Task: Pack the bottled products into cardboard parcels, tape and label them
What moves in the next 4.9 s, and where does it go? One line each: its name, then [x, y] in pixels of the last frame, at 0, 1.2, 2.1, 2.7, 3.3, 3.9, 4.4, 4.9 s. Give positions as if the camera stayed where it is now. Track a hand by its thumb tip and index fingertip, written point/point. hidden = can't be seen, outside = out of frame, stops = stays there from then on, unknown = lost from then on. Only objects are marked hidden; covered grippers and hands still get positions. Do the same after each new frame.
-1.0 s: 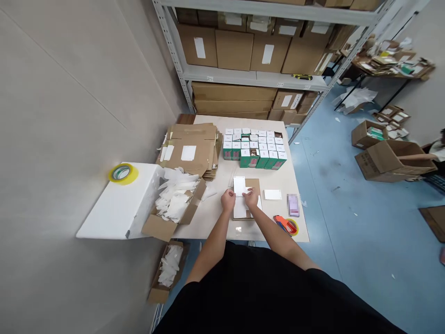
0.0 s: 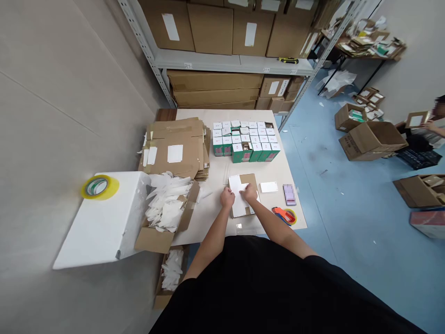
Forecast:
small taped cardboard parcel: [243, 195] [224, 198] [235, 187] [210, 211] [160, 325] outside outside outside
left hand: [232, 194]/[231, 192] [215, 204]/[210, 195] [228, 209]/[219, 186] [218, 252]/[191, 234] outside outside outside outside
right hand: [240, 191]/[245, 188] [234, 202]/[237, 193] [252, 201]/[249, 187] [237, 221]/[225, 207] outside outside outside outside

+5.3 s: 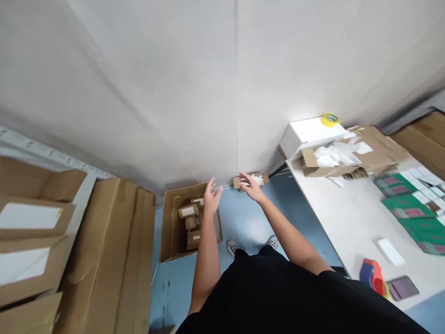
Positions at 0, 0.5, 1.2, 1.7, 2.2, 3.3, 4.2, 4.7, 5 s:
orange and blue tape dispenser: [373, 277] [373, 277] [373, 277] [373, 277] hidden outside [427, 238] [443, 226] [427, 193]
left hand: [222, 187]/[214, 177] [312, 172]/[305, 160] [380, 180]/[381, 171] [390, 193]/[394, 190] [381, 223]/[381, 222] outside outside outside outside
right hand: [238, 185]/[238, 173] [330, 182]/[333, 172] [401, 201]/[409, 198] [402, 220]/[412, 223] unknown

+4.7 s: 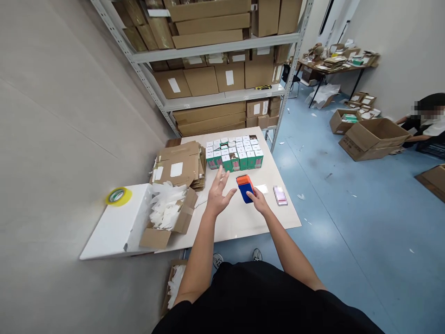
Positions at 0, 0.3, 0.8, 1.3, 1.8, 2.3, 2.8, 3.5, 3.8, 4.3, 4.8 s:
orange and blue tape dispenser: [245, 187] [220, 185] [150, 203] [118, 227] [112, 224] stops
green product box with white lid: [227, 162] [227, 162] [227, 162] [227, 162] [227, 162] [227, 162] [227, 162] [221, 162] [217, 165] [219, 177] [226, 201]
left hand: [235, 189]/[232, 173] [187, 189]/[184, 177] [91, 230]/[87, 221] [40, 275]/[38, 267] [89, 228]/[87, 220] [184, 182]/[186, 174] [214, 167]/[215, 162] [221, 162]/[216, 161] [218, 164]/[214, 163] [218, 179]/[214, 174] [223, 204]/[222, 196]
right hand: [247, 192]/[245, 191] [220, 190]/[220, 187] [150, 210]/[154, 207] [119, 232]/[119, 228] [131, 219]/[125, 209] [202, 187]/[204, 177] [227, 164]/[229, 159] [225, 163]/[225, 160] [220, 165]/[219, 163] [222, 178]/[223, 174] [227, 204]/[232, 195]

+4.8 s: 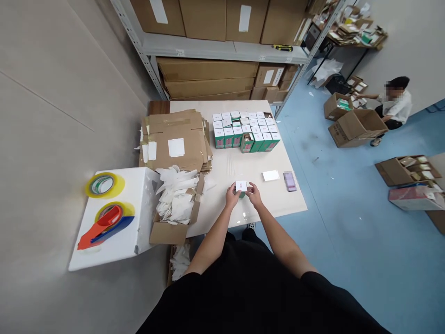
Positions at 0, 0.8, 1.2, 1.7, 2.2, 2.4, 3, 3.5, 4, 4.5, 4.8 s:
pink bottle: hidden hidden hidden hidden hidden [243, 189] [243, 189] [244, 189] [244, 188] [260, 173] [260, 167]
left hand: [240, 191]/[236, 183] [248, 195]/[247, 185] [247, 194]/[246, 189] [242, 179]/[234, 176] [244, 188]/[242, 180] [243, 188]/[242, 181] [240, 189]/[240, 182] [244, 198]/[240, 182] [243, 199]/[239, 183] [248, 193]/[241, 175] [259, 184]/[250, 169]
right hand: [246, 192]/[248, 182] [248, 199]/[249, 186] [251, 199]/[248, 187] [249, 200]/[247, 188] [247, 195]/[245, 186] [247, 195]/[246, 187] [248, 188]/[250, 191] [248, 189]/[247, 185] [242, 195]/[246, 185] [264, 170]/[266, 161] [271, 164]/[272, 155]

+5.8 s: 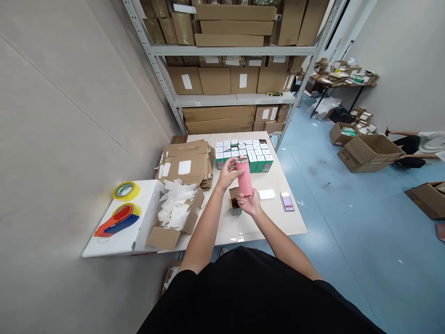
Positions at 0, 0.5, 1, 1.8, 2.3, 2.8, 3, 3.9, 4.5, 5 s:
left hand: [243, 172]/[237, 160] [241, 166]/[234, 151] [240, 165]/[228, 149] [244, 168]/[227, 151] [246, 170]/[226, 152] [243, 166]/[227, 153] [243, 166]/[226, 150] [241, 167]/[223, 151] stops
right hand: [249, 187]/[239, 191] [243, 189]/[245, 173] [238, 189]/[251, 167] [239, 187]/[256, 165] stops

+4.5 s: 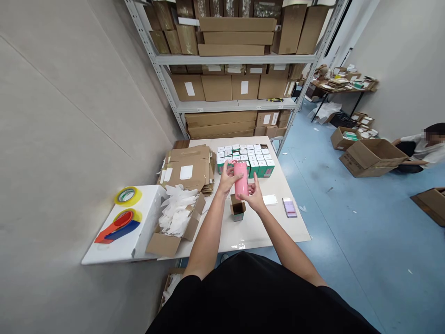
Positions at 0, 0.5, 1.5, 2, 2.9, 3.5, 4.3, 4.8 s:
green product box with white lid: [238, 210] [238, 210] [240, 211] [238, 209] [237, 209] [236, 210] [237, 209] [229, 196]
pink bottle: [241, 180] [241, 180] [239, 200] [239, 206] [238, 209] hidden hidden hidden
left hand: [242, 174]/[226, 159] [245, 176]/[224, 157] [238, 196]/[235, 194] [240, 211]/[239, 201] [235, 207]/[233, 203] [235, 214]/[237, 206] [235, 215]/[238, 208] [228, 201]/[226, 192]
right hand: [238, 194]/[255, 172] [239, 194]/[256, 172] [246, 207]/[248, 204] [243, 206]/[246, 209] [243, 207]/[243, 206] [243, 213]/[242, 208] [242, 216]/[242, 211] [232, 198]/[234, 194]

